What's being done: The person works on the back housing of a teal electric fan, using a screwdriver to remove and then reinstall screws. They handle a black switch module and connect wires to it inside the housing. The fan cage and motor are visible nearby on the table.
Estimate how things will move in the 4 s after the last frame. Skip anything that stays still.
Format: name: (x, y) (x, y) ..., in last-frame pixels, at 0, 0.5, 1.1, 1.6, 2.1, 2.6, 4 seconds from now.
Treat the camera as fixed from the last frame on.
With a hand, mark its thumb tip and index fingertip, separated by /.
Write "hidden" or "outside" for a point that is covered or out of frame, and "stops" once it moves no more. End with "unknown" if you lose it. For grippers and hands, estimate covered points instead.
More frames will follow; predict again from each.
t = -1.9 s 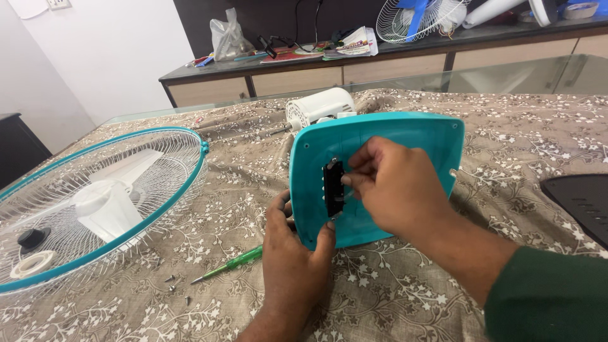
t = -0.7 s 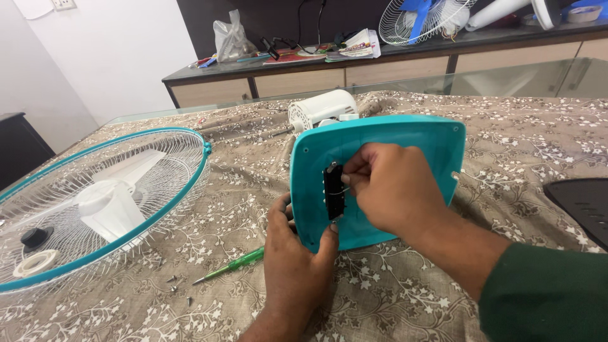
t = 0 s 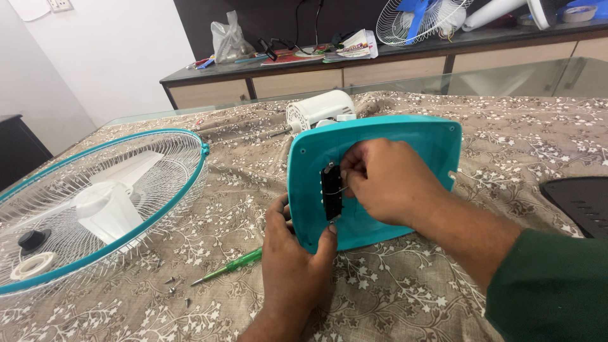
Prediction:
thin red wire: (342, 172) (341, 171) (343, 170) (355, 174) stops
thin grey-white wire: (335, 192) (335, 192) (335, 192) (335, 192) (352, 186) (361, 188) (354, 201)
left hand: (331, 229)/(289, 196) (332, 230)/(288, 197) (330, 229)/(289, 195) (325, 228)/(288, 195) (329, 218)/(319, 200) (340, 207)/(328, 204) (303, 210)/(279, 197)
right hand: (345, 175)/(349, 174) (349, 172)/(346, 171) (349, 171)/(346, 169) (374, 162)/(360, 142) (414, 242)/(414, 232) (407, 254)/(409, 246) (358, 208)/(359, 203)

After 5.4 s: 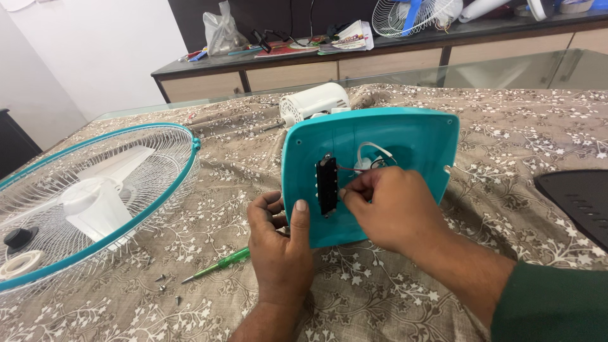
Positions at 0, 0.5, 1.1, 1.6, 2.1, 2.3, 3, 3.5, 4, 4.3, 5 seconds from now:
thin grey-white wire: (342, 193) (341, 193) (343, 190) (342, 193) (341, 192) (340, 192) (339, 189) (339, 188) (343, 182) (343, 180) (340, 190)
right hand: (346, 195)/(352, 198) (346, 194)/(349, 199) (345, 190)/(350, 196) (344, 195)/(349, 201) (343, 193)/(351, 201) (344, 194)/(350, 198) (340, 191)/(343, 185) (334, 189)/(334, 191) (338, 185)/(338, 185) (344, 182)/(341, 183) (337, 191)/(340, 193)

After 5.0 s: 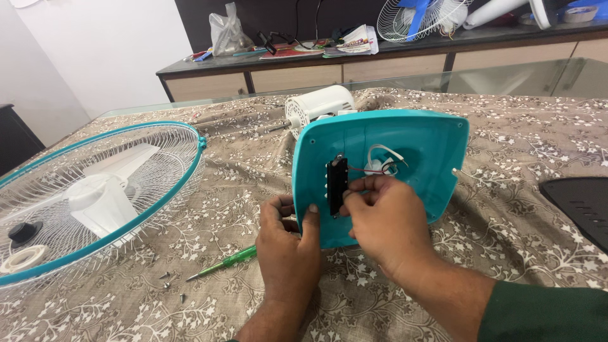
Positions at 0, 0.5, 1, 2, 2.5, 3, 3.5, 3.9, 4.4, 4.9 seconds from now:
thin grey-white wire: (349, 191) (352, 188) (357, 187) (353, 188) (353, 190) (359, 186) stops
right hand: (346, 193)/(348, 195) (354, 187)/(353, 193) (357, 186)/(361, 188) (357, 189)/(357, 182) (354, 197)/(359, 193) (353, 197)/(353, 206) (353, 191)/(356, 194) (357, 193)/(360, 197) (405, 184)/(418, 199) (398, 168)/(393, 175)

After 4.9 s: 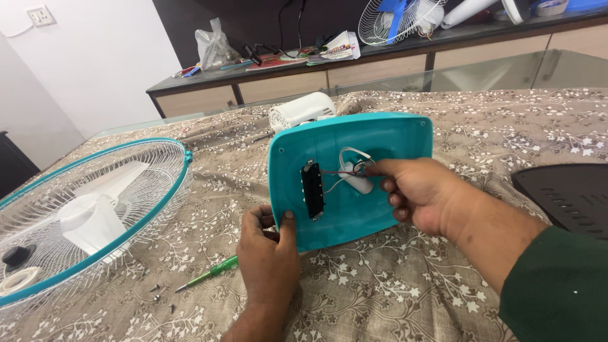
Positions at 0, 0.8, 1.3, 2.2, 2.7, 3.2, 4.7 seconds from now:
thin yellow wire: (364, 166) (361, 169) (377, 174) (366, 182) (362, 189) (354, 189) (375, 175)
left hand: (288, 211)/(276, 214) (290, 210)/(278, 214) (290, 211)/(278, 214) (304, 213)/(290, 210) (302, 212)/(288, 207) (303, 215)/(274, 204) (335, 209)/(327, 206)
right hand: (373, 167)/(370, 174) (362, 178)/(369, 158) (388, 180)/(397, 181) (371, 187)/(364, 192) (366, 192)/(367, 199) (353, 197)/(344, 205) (378, 200)/(387, 176)

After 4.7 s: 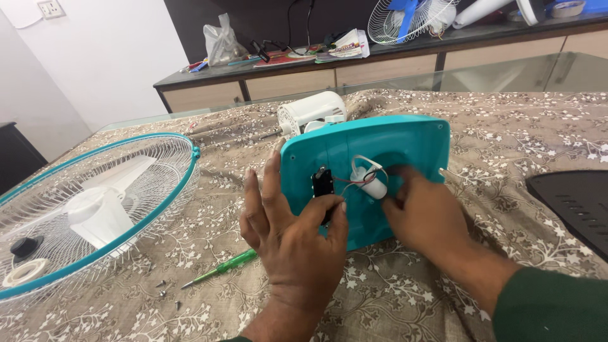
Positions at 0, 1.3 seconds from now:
left hand: (344, 209)/(336, 206) (358, 224)/(346, 205)
right hand: (387, 201)/(396, 177) (364, 198)/(354, 204)

